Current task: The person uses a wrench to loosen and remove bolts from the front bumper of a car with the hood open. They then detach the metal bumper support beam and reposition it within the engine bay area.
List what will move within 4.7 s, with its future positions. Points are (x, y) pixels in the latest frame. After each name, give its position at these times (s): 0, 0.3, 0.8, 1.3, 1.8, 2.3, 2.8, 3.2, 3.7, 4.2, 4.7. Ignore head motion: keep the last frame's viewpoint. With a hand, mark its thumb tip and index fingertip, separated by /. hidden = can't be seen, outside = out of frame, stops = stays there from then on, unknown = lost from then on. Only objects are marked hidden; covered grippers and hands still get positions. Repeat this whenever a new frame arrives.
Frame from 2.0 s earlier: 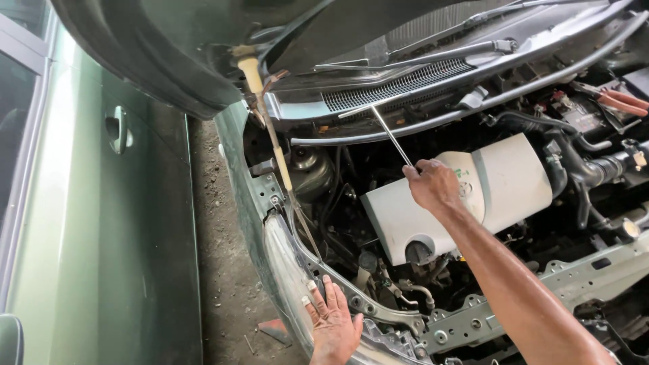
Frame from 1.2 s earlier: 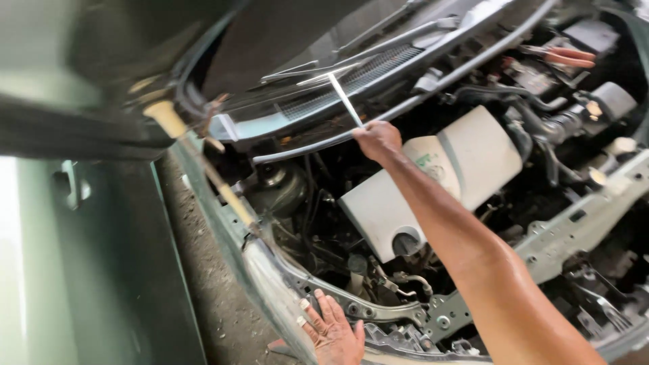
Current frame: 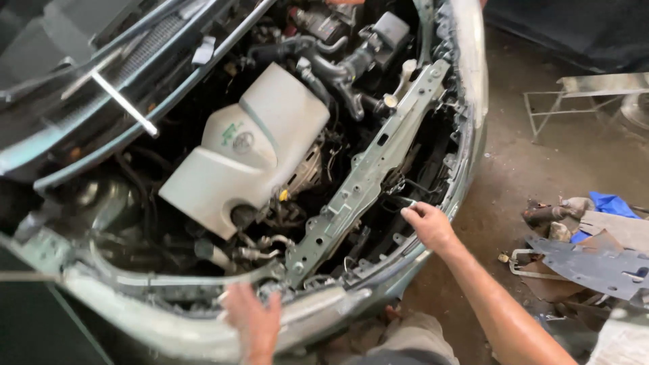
gray-green metal support beam: (365, 174) (365, 174) (382, 151) (375, 142) (381, 148) (381, 179) (380, 179) stops
left hand: (276, 294)/(244, 281) (356, 312)/(333, 290) (339, 243)/(312, 216) (341, 235)/(309, 214) (344, 229)/(309, 206) (398, 140)/(372, 139) (400, 138)/(378, 143) (399, 136)/(375, 141) (401, 132)/(377, 134) (402, 130)/(378, 139) (401, 134)/(378, 145)
right hand: (405, 212)/(408, 215) (429, 250)/(432, 251) (425, 153)/(432, 158) (405, 88)/(431, 101) (407, 103)/(417, 126) (401, 138)/(401, 158) (403, 136)/(399, 160) (402, 134)/(399, 158) (423, 101)/(434, 115) (419, 98)/(427, 112) (420, 103)/(428, 118)

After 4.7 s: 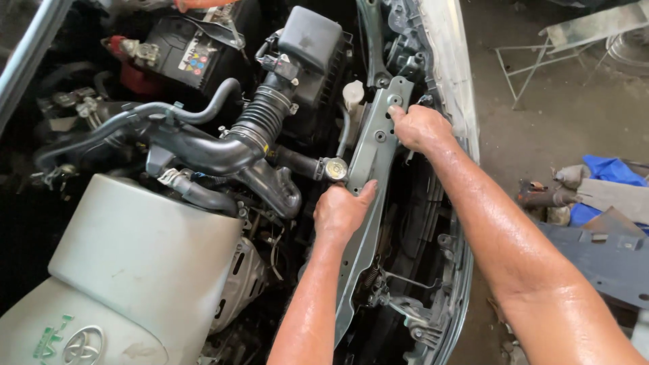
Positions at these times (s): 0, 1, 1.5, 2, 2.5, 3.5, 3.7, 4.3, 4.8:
gray-green metal support beam: (356, 253) (352, 256) (349, 254) (350, 257) (352, 258) (355, 264) (359, 255) (344, 240) (349, 231)
left hand: (375, 184)/(346, 198) (371, 185)/(339, 200) (371, 190)/(343, 196) (371, 187)/(340, 202) (371, 190)/(336, 210) (370, 186)/(335, 193) (377, 176)/(340, 185) (359, 287)/(309, 259) (357, 296)/(309, 269)
right hand: (392, 108)/(410, 121) (388, 101)/(408, 121) (387, 113)/(409, 134) (384, 109)/(410, 129) (386, 103)/(405, 125) (388, 141)/(407, 131) (383, 170)/(398, 184) (387, 128)/(400, 162) (397, 116)/(403, 145)

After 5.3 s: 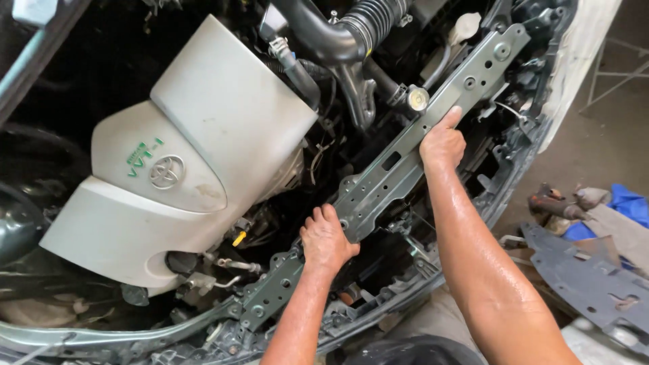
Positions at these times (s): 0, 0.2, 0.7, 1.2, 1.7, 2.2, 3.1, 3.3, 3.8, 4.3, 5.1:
gray-green metal support beam: (372, 190) (374, 192) (376, 195) (379, 195) (372, 197) (382, 199) (374, 202) (376, 201) (372, 198) (370, 192) (382, 198)
left hand: (355, 244)/(328, 211) (357, 246)/(330, 211) (356, 246)/(330, 206) (355, 246)/(331, 203) (353, 246)/(328, 208) (355, 249)/(333, 209) (346, 256)/(329, 217) (346, 254)/(328, 214) (349, 242)/(330, 210) (348, 239)/(329, 207) (361, 247)/(335, 212)
right hand: (456, 107)/(441, 139) (455, 108)/(464, 128) (459, 94)/(471, 87) (463, 102)/(466, 100) (445, 103)/(454, 101) (491, 118)/(525, 121) (448, 109)/(456, 132) (449, 108)/(460, 133) (454, 102)/(450, 131) (462, 108)/(477, 133) (476, 79)/(501, 100)

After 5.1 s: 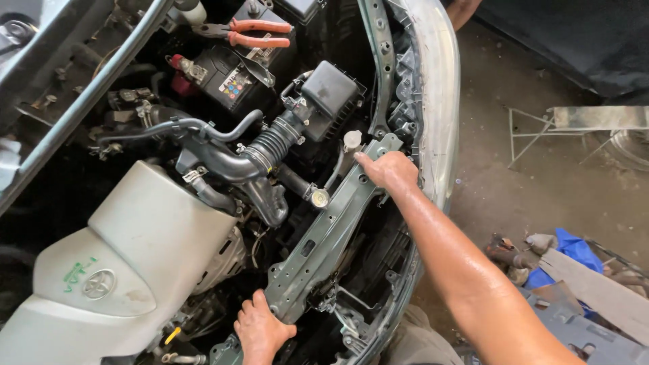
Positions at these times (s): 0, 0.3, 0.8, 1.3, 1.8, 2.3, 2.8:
left hand: (290, 328)/(258, 295) (290, 331)/(259, 302) (287, 328)/(260, 300) (280, 332)/(257, 299) (280, 335)/(259, 306) (278, 320)/(250, 289) (283, 327)/(255, 293)
right hand: (357, 156)/(387, 168) (362, 156)/(388, 166) (364, 158)/(392, 170) (368, 161)/(396, 173) (368, 162)/(389, 185) (358, 149)/(384, 175) (359, 166)/(385, 166)

